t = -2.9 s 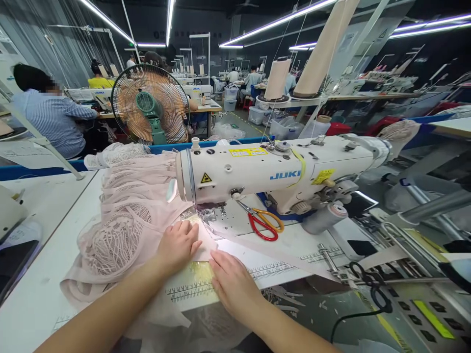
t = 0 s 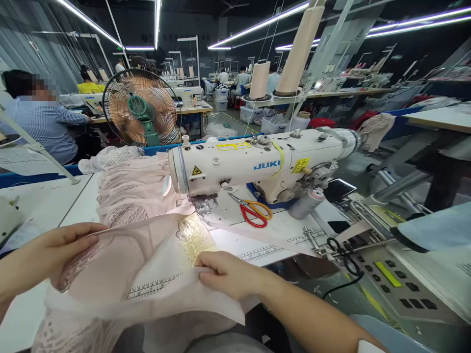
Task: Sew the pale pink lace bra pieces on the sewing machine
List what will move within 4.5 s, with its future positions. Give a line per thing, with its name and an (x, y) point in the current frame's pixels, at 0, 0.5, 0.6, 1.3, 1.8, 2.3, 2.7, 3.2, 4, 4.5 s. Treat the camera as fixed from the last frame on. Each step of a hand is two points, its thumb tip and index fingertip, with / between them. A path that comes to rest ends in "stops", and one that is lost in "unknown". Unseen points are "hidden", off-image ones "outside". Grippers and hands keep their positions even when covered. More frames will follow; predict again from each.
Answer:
pale pink lace bra piece: (132, 270) (144, 259) (147, 258) (133, 251) (135, 251) (140, 244) (139, 242) (138, 239) (139, 239) (137, 232)
right hand: (199, 279)/(196, 281) (201, 249)/(200, 246) (186, 264)/(188, 244) (187, 253)/(183, 244) (202, 263)/(193, 252) (202, 258)/(196, 246) (199, 266)/(193, 254) (200, 260)/(193, 245) (201, 258)/(196, 243) (201, 258)/(196, 241)

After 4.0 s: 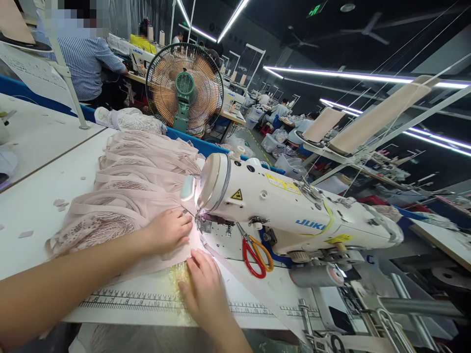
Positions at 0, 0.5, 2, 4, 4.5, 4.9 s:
pale pink lace bra piece: (125, 226) (126, 215) (124, 202) (135, 194) (145, 165) (145, 165)
pale pink lace bra piece: hidden hidden hidden (141, 349) (236, 349) (225, 331)
left hand: (187, 238)/(189, 229) (185, 229)/(190, 220) (159, 233)/(168, 228) (116, 215)/(127, 213) outside/(162, 331) outside/(172, 336)
right hand: (185, 282)/(185, 261) (183, 280)/(185, 257) (185, 274)/(189, 256) (203, 341)/(202, 335) unknown

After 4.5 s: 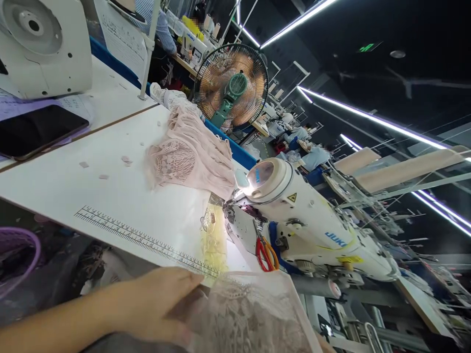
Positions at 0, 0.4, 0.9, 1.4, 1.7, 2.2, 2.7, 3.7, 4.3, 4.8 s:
pale pink lace bra piece: (247, 316) (242, 300) (163, 193) (157, 181) (158, 181) (158, 176) (160, 174) (162, 171) (163, 173) (146, 189)
left hand: (189, 339)/(206, 281) (200, 321)/(213, 287) (142, 147)/(147, 142) (216, 221)/(223, 224) (216, 228)/(223, 215) (220, 219)/(225, 210) (222, 217)/(218, 218) (220, 207)/(222, 205) (190, 198)/(202, 192) unknown

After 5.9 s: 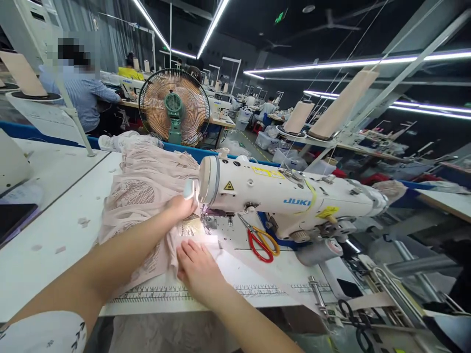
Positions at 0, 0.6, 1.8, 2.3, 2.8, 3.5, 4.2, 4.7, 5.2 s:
pale pink lace bra piece: (144, 235) (134, 233) (141, 225) (141, 222) (142, 222) (141, 223) (142, 218) (142, 213) (137, 214)
left hand: (194, 204)/(191, 204) (189, 239)/(195, 236) (199, 245)/(198, 233) (199, 240)/(200, 227) (198, 239)/(196, 231) (198, 236)/(197, 225) (190, 238)/(199, 238) (188, 227)/(195, 228) (137, 260)/(136, 241)
right hand: (176, 272)/(175, 249) (177, 272)/(176, 263) (197, 274)/(191, 260) (199, 268)/(194, 254) (200, 266)/(195, 253) (199, 264)/(196, 246) (202, 260)/(198, 249) (204, 258)/(199, 248) (207, 300)/(193, 283)

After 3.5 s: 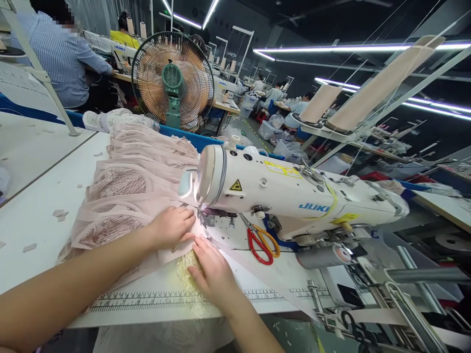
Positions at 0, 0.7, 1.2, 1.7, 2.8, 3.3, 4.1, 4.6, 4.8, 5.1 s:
pale pink lace bra piece: (129, 218) (132, 212) (132, 207) (126, 207) (126, 215) (145, 175) stops
pale pink lace bra piece: hidden hidden hidden hidden outside outside (117, 241) (114, 237) stops
left hand: (193, 234)/(193, 221) (184, 237)/(194, 237) (182, 225)/(190, 226) (123, 260)/(123, 238) (93, 284)/(111, 263) outside/(170, 323) (93, 195)/(92, 191) (189, 244)/(195, 225) (195, 243)/(196, 225) (197, 236)/(197, 222)
right hand: (192, 267)/(190, 247) (196, 264)/(192, 250) (198, 262)/(193, 250) (201, 322)/(185, 298) (209, 313)/(206, 300) outside (187, 233)/(181, 236) (186, 248)/(183, 230) (197, 267)/(194, 248) (201, 277)/(197, 258)

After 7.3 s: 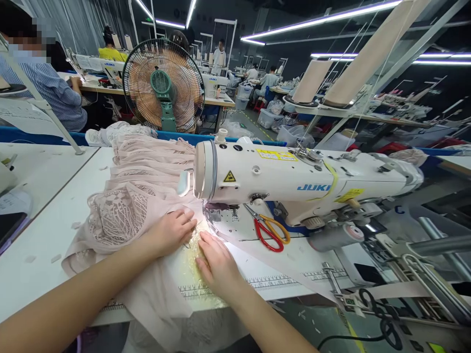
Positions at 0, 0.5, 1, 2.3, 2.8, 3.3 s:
pale pink lace bra piece: (129, 235) (132, 228) (133, 230) (129, 256) (139, 257) (137, 246)
left hand: (191, 232)/(195, 223) (186, 220)/(191, 214) (95, 248)/(115, 229) (180, 220)/(186, 216) (200, 213)/(198, 208) (198, 236)/(202, 226)

